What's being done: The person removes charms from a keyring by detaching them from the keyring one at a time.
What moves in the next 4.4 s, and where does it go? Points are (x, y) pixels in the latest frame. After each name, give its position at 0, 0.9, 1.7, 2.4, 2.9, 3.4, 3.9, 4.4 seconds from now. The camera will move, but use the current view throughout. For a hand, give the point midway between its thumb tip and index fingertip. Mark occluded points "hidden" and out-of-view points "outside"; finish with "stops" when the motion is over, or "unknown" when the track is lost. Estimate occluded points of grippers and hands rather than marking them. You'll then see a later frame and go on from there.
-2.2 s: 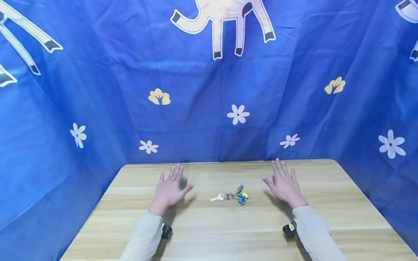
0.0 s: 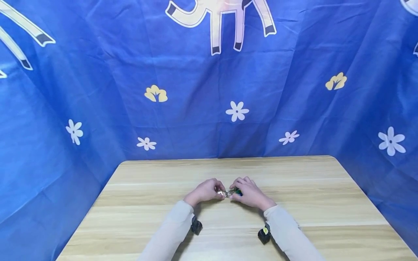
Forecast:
right hand: (219, 194) (221, 194) (222, 190) stops

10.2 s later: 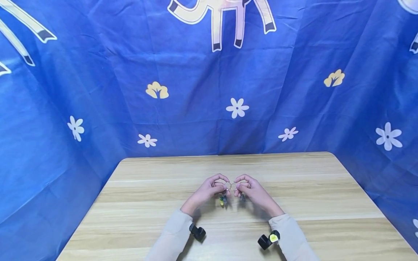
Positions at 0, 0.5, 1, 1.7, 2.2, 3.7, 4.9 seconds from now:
keyring with key and colorful charms: (224, 196) (221, 195) (223, 191) (226, 199) (225, 197) (225, 199) (229, 202)
left hand: (217, 186) (216, 186) (220, 192) (220, 192) (220, 190) (220, 192) (220, 196)

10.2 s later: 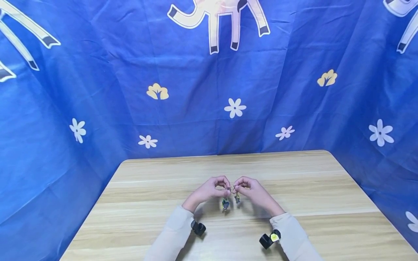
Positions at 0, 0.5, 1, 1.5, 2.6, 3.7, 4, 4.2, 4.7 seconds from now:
gray-blue figure charm with small ring: (237, 197) (237, 197) (237, 196) (237, 197) (239, 195) (248, 193) (249, 190) (249, 187) (250, 187)
left hand: (219, 193) (220, 191) (219, 192) (220, 190) (220, 189) (217, 187) (215, 187) (215, 186) (211, 186)
right hand: (224, 189) (224, 187) (225, 188) (225, 188) (227, 187) (237, 183) (239, 179) (239, 175) (239, 174)

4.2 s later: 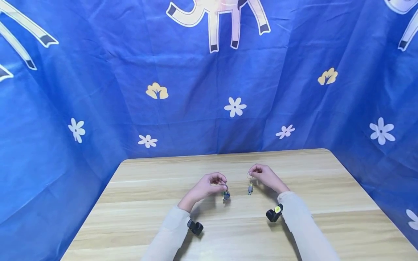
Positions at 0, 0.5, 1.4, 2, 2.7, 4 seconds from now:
right hand: (239, 174) (239, 173) (239, 169) (223, 188) (220, 196) (223, 192)

